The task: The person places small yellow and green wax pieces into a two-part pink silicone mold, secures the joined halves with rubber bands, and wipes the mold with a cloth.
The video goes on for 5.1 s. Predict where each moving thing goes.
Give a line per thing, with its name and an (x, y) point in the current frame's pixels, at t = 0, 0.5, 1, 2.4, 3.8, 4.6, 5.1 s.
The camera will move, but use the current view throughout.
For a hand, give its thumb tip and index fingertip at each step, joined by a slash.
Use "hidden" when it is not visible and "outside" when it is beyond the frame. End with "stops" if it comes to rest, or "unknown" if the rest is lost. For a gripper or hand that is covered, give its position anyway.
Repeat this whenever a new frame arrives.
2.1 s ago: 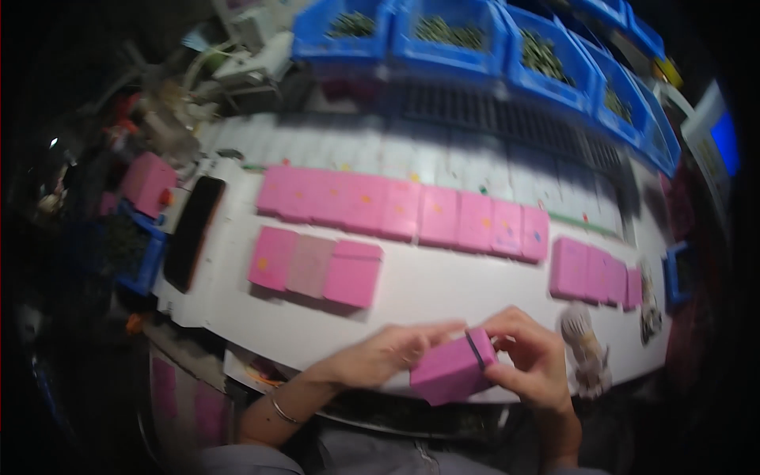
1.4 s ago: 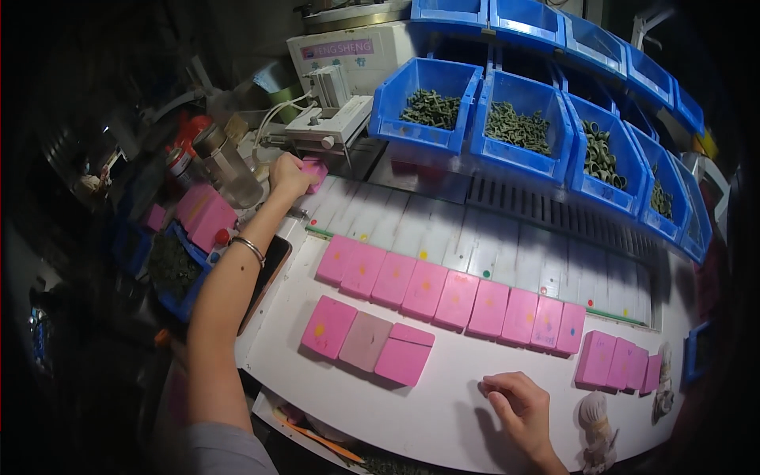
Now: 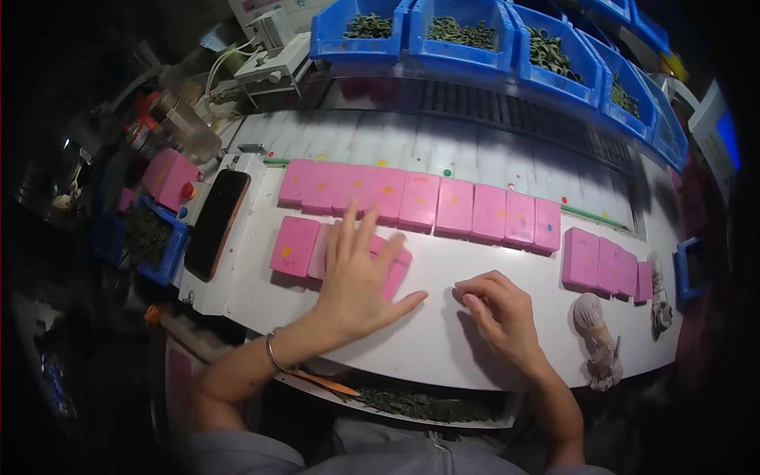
pink two-part silicone mold: (389, 266) (425, 308) (444, 323) (460, 367) (448, 371) (445, 351) (446, 349)
black rubber band: (397, 260) (425, 304) (451, 313) hidden (523, 276) stops
green wax ring: hidden hidden hidden hidden hidden (462, 356) (466, 371)
left hand: (395, 267)/(385, 229) (444, 321)/(419, 260) (453, 340)/(429, 267) (450, 384)/(462, 330) (453, 376)/(458, 321) (442, 378)/(444, 314) (447, 379)/(450, 315)
right hand: (467, 298)/(462, 289) (458, 323)/(458, 290) (479, 313)/(481, 306) (448, 394)/(473, 365) (443, 390)/(456, 338) (473, 373)/(470, 326) (465, 392)/(469, 338)

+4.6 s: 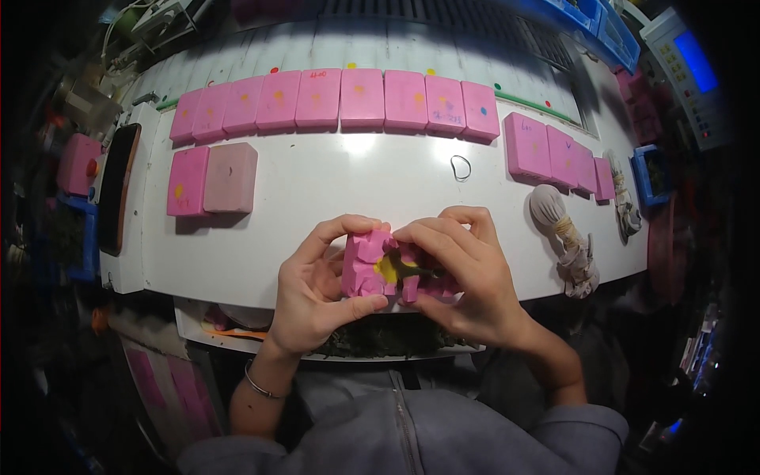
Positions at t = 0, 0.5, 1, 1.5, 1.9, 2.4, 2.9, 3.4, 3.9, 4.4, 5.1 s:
pink two-part silicone mold: (382, 266) (383, 263) (410, 232) (415, 226) stops
green wax ring: (404, 268) (412, 286) (460, 281) (483, 280) (484, 285) (485, 303) (485, 331) (464, 331) (456, 349) (522, 330) (448, 330)
pink and yellow mold core: (410, 280) (417, 291) (468, 278) (471, 289) (474, 307) (491, 318) (479, 358) (445, 347) (438, 356) (316, 343) (399, 359)
left hand: (386, 299)/(370, 219) (392, 300)/(378, 219) (419, 284)/(416, 202) (455, 309)/(462, 267) (465, 325)/(481, 290) (466, 356)/(488, 334) (463, 373)/(466, 348) (434, 361)/(424, 340) (425, 369)/(411, 343) (272, 322)/(305, 331) (441, 348)/(437, 297)
right hand: (424, 289)/(405, 228) (418, 314)/(406, 242) (472, 318)/(459, 200) (469, 306)/(457, 261) (468, 303)/(455, 279) (467, 317)/(465, 304) (468, 352)/(478, 325) (448, 344)/(462, 328) (445, 356)/(464, 337) (557, 306)/(527, 316) (462, 349)/(473, 330)

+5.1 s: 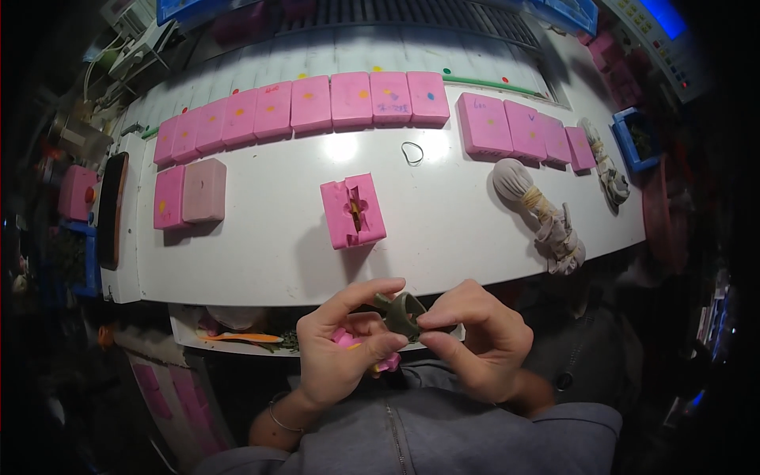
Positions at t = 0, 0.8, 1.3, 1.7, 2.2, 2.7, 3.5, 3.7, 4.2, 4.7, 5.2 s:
green wax ring: (404, 316) (396, 317) (400, 305) (324, 33) hidden hidden hidden hidden hidden hidden hidden
pink and yellow mold core: (359, 348) (354, 347) (352, 333) (284, 284) (286, 271) (289, 259) (450, 271) (520, 175) (514, 176) (519, 167) (521, 155)
left hand: (402, 335)/(393, 284) (399, 335)/(390, 293) (400, 320)/(382, 266) (314, 262)/(294, 232) (306, 258)/(302, 242) (303, 273)/(291, 238) (429, 278)/(453, 254) (431, 277)/(457, 262) (425, 288)/(449, 272) (357, 284)/(366, 248) (355, 219)/(325, 168)
right hand: (420, 335)/(425, 313) (433, 316)/(424, 324) (424, 325)/(426, 286) (333, 26)/(330, 20) outside (470, 161)/(452, 144) (440, 307)/(451, 250) (507, 213)/(523, 164) (517, 195)/(527, 154) (521, 177)/(527, 150) (503, 173)/(524, 138)

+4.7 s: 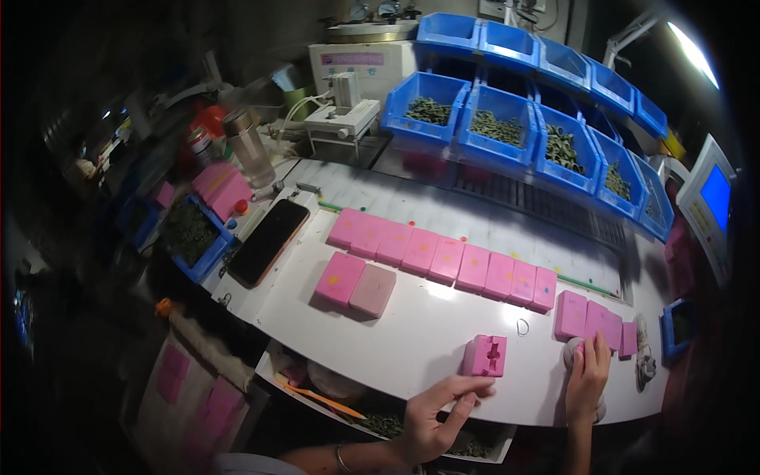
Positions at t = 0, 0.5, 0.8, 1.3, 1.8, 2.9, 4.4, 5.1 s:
pink and yellow mold core: (581, 349) (585, 341) (557, 362) (533, 355) (533, 355) (533, 355) (512, 381) (529, 369)
tied white cloth pouch: (584, 378) (584, 378) (584, 378) (584, 378) (579, 362) (529, 358) (593, 383) (593, 383)
left hand: (473, 396)/(487, 377) (478, 357)/(474, 319) (485, 347)/(483, 316) (491, 377)/(496, 337) (487, 396)/(498, 329) (489, 399)/(504, 322) (494, 391)/(497, 344) (474, 392)/(492, 341)
right hand: (580, 356)/(590, 337) (570, 352)/(591, 329) (548, 365)/(569, 337) (507, 347)/(509, 334) (572, 377)/(580, 342) (517, 392)/(501, 362) (501, 396)/(531, 354) (523, 386)/(535, 353)

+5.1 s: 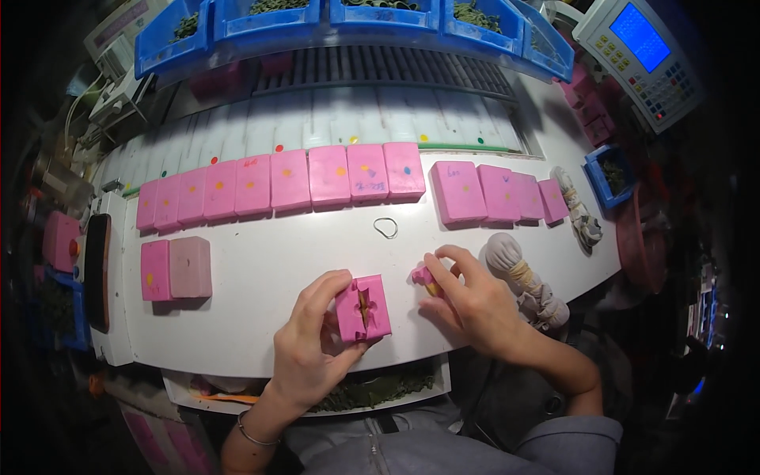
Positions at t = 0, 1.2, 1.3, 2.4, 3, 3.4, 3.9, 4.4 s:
black rubber band: (385, 227) (385, 227) (385, 227) (385, 227) (385, 227) (385, 227) (385, 218) (364, 247)
pink and yellow mold core: (429, 280) (328, 323) (330, 319) hidden hidden hidden hidden hidden
left hand: (365, 336)/(346, 275) (365, 336)/(349, 274) (364, 337)/(349, 275) (378, 311)/(334, 264) (359, 334)/(348, 288) (361, 329)/(344, 284) (340, 305)/(330, 261) (335, 271)/(341, 247)
right hand: (429, 304)/(425, 259) (354, 364)/(353, 231) (348, 360)/(362, 221) (361, 327)/(355, 262) (382, 328)/(364, 285) (377, 315)/(367, 267) (388, 243)/(391, 241) (381, 254)/(387, 252)

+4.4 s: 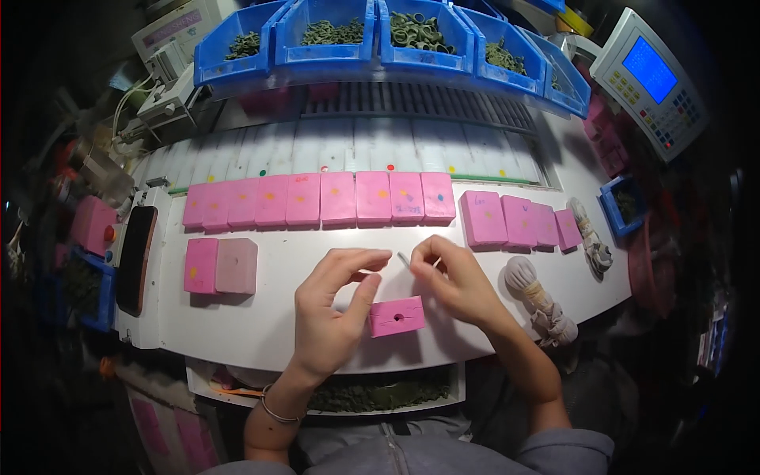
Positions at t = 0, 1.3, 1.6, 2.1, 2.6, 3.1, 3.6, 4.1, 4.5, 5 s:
pink two-part silicone mold: (395, 317) (395, 317) (395, 317) (395, 317) (395, 317) (395, 317) (403, 332) (411, 347) (411, 331) (398, 328)
black rubber band: (404, 259) (444, 316) (439, 336) (445, 343) (452, 351) (461, 310) (440, 329) (424, 342) (421, 330) (406, 322)
left hand: (378, 277)/(384, 257) (421, 334)/(414, 318) (428, 341)/(425, 328) (425, 350)/(418, 343) (418, 356)/(412, 350) (383, 341)/(360, 315) (399, 344)/(384, 301) (409, 364)/(406, 327) (402, 349)/(387, 309) (355, 303)/(397, 316)
right hand: (415, 268)/(420, 267) (438, 327)/(442, 299) (438, 334)/(445, 296) (433, 352)/(439, 305) (455, 376)/(444, 359) (444, 333)/(451, 302) (429, 350)/(427, 301) (422, 354)/(417, 321) (427, 349)/(420, 312) (414, 341)/(406, 295)

